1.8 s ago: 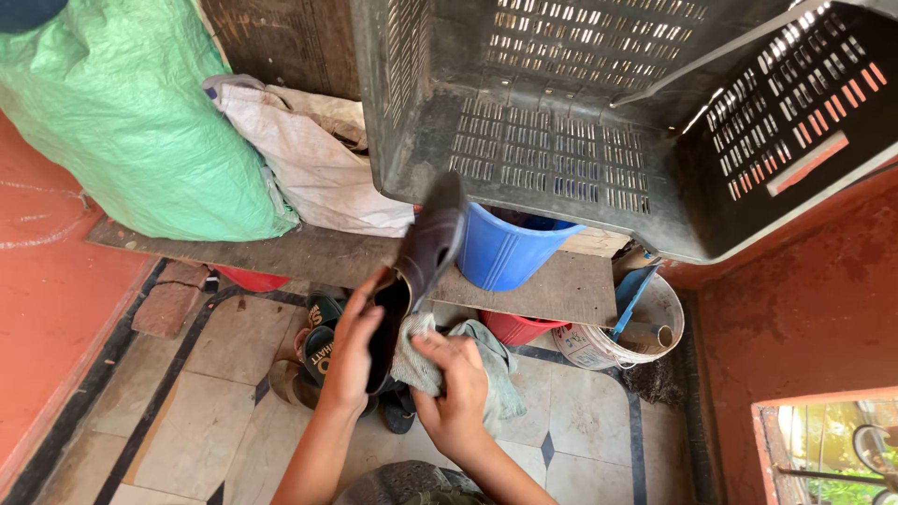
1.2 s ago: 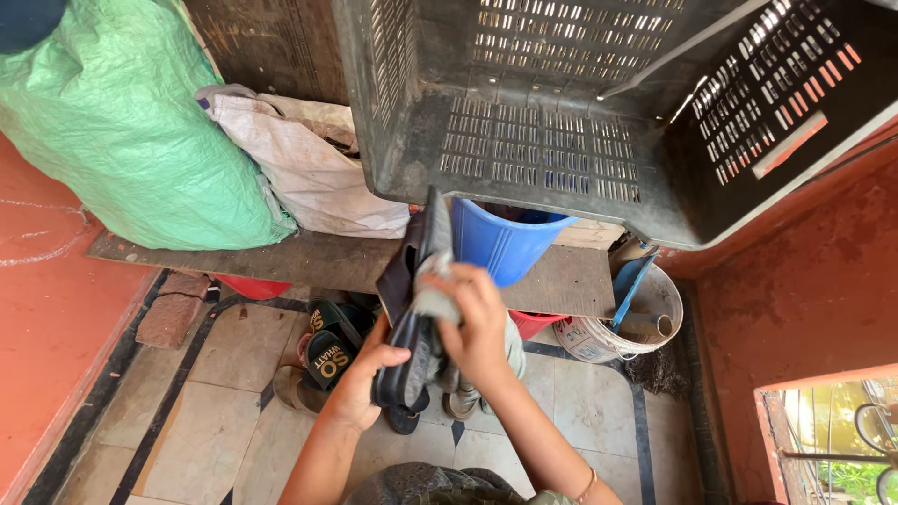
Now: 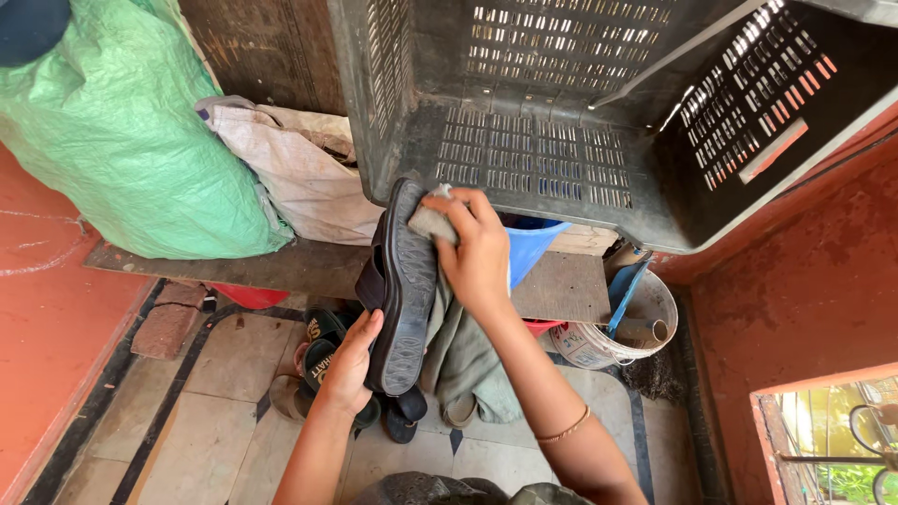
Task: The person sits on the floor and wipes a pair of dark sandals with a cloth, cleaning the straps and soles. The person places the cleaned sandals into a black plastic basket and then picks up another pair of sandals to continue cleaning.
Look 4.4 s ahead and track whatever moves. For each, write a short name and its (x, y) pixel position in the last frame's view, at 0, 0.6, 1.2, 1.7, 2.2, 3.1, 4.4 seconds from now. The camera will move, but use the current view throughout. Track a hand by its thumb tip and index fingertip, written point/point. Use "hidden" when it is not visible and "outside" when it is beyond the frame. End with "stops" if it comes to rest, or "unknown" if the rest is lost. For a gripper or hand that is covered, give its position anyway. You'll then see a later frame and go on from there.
dark cross-strap sandal: (400, 288) (392, 289) (402, 267) (402, 273) (403, 270) (405, 293) (391, 316)
grey-green cloth: (460, 330) (457, 335) (451, 350) (466, 336) (451, 334) (438, 337) (437, 338)
left hand: (376, 314)/(402, 302) (369, 314)/(397, 301) (414, 340)/(405, 267) (381, 336)/(399, 282) (388, 339)/(408, 297) (403, 352)/(389, 288) (368, 327)/(376, 264)
right hand: (439, 248)/(425, 210) (433, 241)/(437, 206) (428, 249)/(429, 242) (457, 250)/(463, 228) (456, 264)/(442, 219) (447, 323)/(414, 280) (430, 301)/(418, 250)

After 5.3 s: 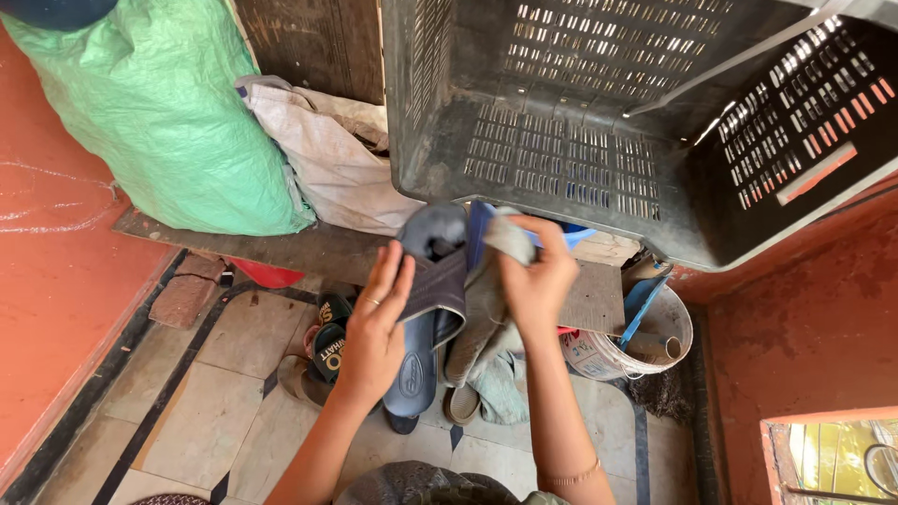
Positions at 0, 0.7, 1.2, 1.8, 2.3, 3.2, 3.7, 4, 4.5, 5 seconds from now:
dark cross-strap sandal: (424, 306) (402, 283) (421, 288) (399, 280) (424, 303) (423, 292) (469, 302) (434, 281) (417, 270) (472, 317)
grey-green cloth: (488, 320) (471, 357) (472, 324) (496, 355) (475, 305) (505, 380) (522, 423) (496, 400) (503, 373) (526, 354)
left hand: (393, 314)/(410, 258) (381, 284)/(373, 226) (399, 288)/(389, 239) (373, 287)/(354, 236) (397, 310)/(377, 258) (404, 299)/(385, 242) (453, 318)/(442, 261) (426, 291)/(401, 235) (408, 280)/(378, 226) (455, 330)/(464, 276)
right hand: (499, 238)/(506, 220) (428, 379)/(397, 341) (466, 295)/(473, 262) (503, 327)/(528, 309) (469, 314)/(463, 287) unknown

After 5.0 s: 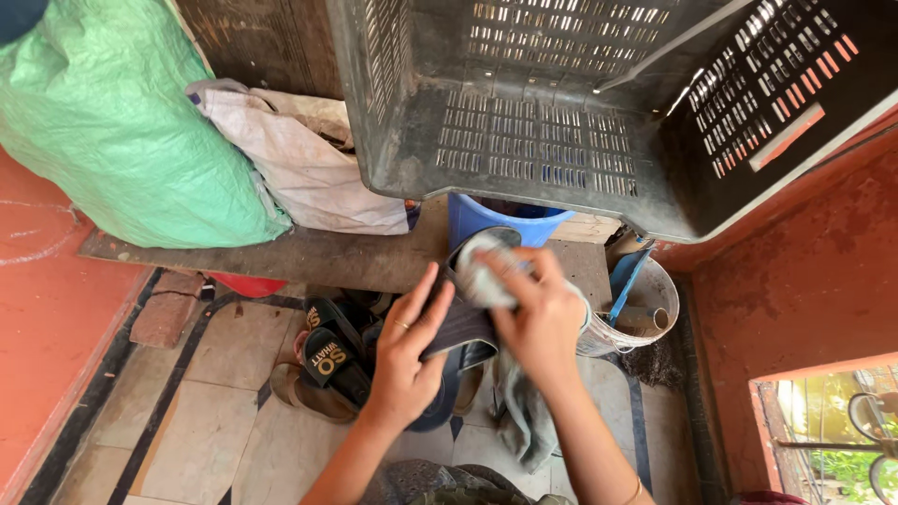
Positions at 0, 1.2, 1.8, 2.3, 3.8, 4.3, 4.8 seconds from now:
dark cross-strap sandal: (457, 323) (453, 319) (449, 316) (439, 308) (419, 309) (378, 284) (421, 297)
grey-green cloth: (515, 358) (498, 375) (504, 369) (487, 376) (517, 390) (492, 393) (510, 378)
left hand: (442, 337)/(446, 282) (439, 332)/(434, 279) (431, 327)/(425, 288) (419, 326)/(411, 268) (396, 326)/(364, 268) (368, 308)/(319, 255) (407, 319)/(369, 260)
right hand: (507, 296)/(496, 251) (498, 341)/(476, 294) (510, 334)/(495, 287) (484, 355)/(466, 307) (472, 361)/(467, 309) (445, 426)/(410, 386) (450, 400)/(416, 350)

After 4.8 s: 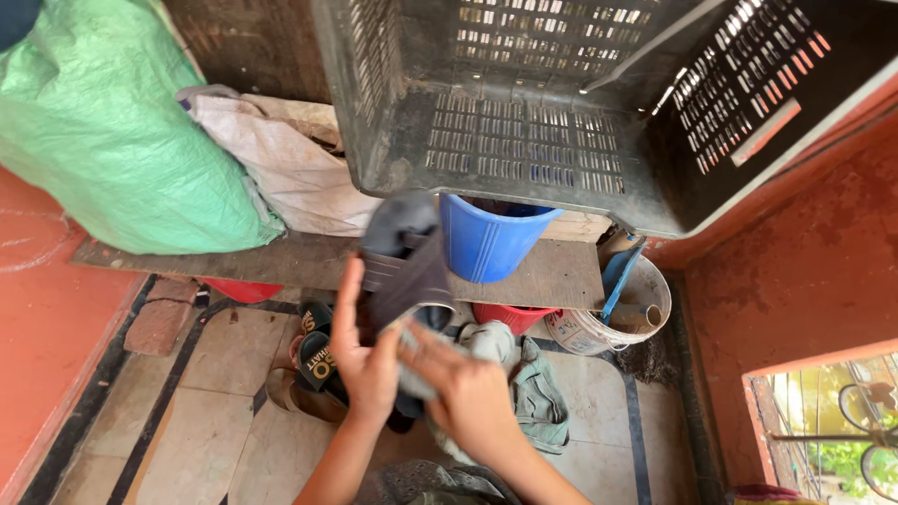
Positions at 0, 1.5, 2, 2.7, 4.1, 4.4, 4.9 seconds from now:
dark cross-strap sandal: (407, 295) (412, 291) (399, 286) (449, 341) (413, 310) (443, 296) (445, 301)
grey-green cloth: (498, 372) (501, 389) (493, 373) (494, 367) (474, 380) (501, 367) (506, 370)
left hand: (394, 318)/(354, 260) (399, 311)/(366, 255) (386, 304)/(351, 249) (442, 349)/(435, 288) (401, 323)/(378, 266) (409, 338)/(404, 272) (420, 336)/(412, 278)
right hand: (440, 396)/(404, 347) (429, 398)/(407, 341) (432, 407)/(398, 354) (507, 315)/(484, 270) (469, 351)/(438, 307) (448, 362)/(420, 327) (452, 361)/(426, 328)

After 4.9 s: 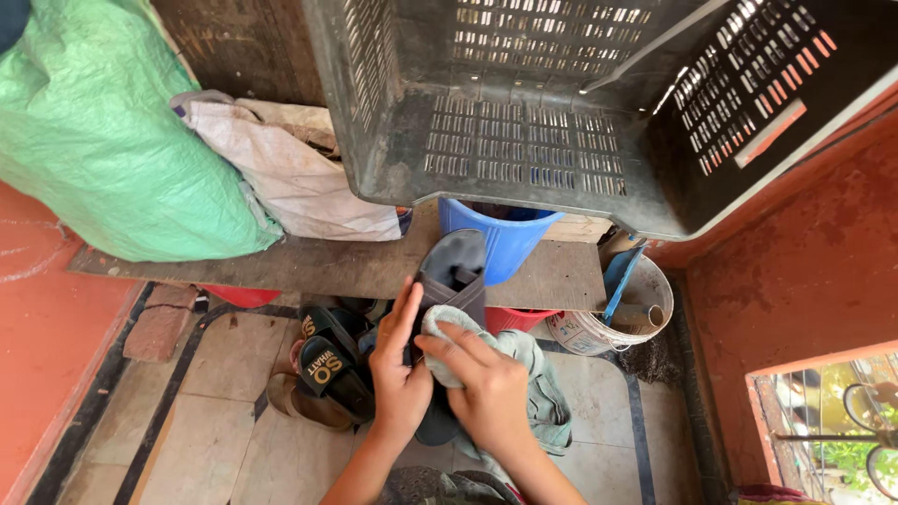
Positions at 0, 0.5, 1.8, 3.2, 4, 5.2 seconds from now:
dark cross-strap sandal: (449, 306) (392, 298) (382, 290) (409, 228) (390, 164) (410, 120)
grey-green cloth: (512, 376) (505, 378) (506, 378) (474, 410) (453, 352) (458, 306)
left hand: (424, 341)/(416, 283) (375, 316)/(336, 270) (360, 316)/(329, 262) (395, 229)/(366, 186) (406, 240)/(406, 202) (417, 197)/(415, 164)
right hand: (456, 367)/(430, 334) (447, 396)/(441, 353) (441, 410)/(411, 367) (445, 359)/(425, 284) (430, 247)/(411, 208) (430, 199)/(423, 152)

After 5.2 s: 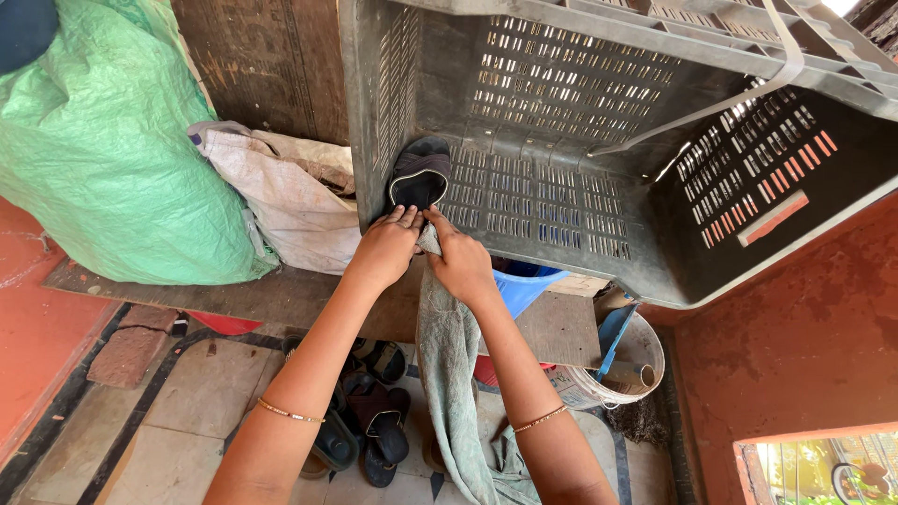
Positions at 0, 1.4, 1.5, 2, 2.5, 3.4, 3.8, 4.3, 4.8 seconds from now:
dark cross-strap sandal: (420, 180) (419, 177) (420, 180) (411, 213) stops
grey-green cloth: (452, 365) (443, 368) (443, 370) (449, 451) (474, 443) (451, 445) (447, 438) (448, 441) (454, 457)
dark cross-strap sandal: (380, 418) (380, 418) (380, 418) (380, 418) (380, 418) (380, 418) (379, 406) (384, 411) (395, 399)
left hand: (416, 248)/(416, 215) (409, 282)/(412, 243) (413, 302)/(410, 263) (410, 410)/(409, 367) (393, 474)/(391, 428) (378, 466)/(381, 432) (388, 459)/(386, 427) (396, 439)/(369, 417) (397, 457)/(369, 409)
right hand: (432, 255)/(429, 209) (431, 237)/(430, 197) (431, 236)/(430, 197) (417, 373)/(412, 339) (419, 458)/(406, 422) (417, 489)/(405, 440) (411, 487)/(400, 437) (417, 489)/(413, 435) (404, 453)/(418, 420)

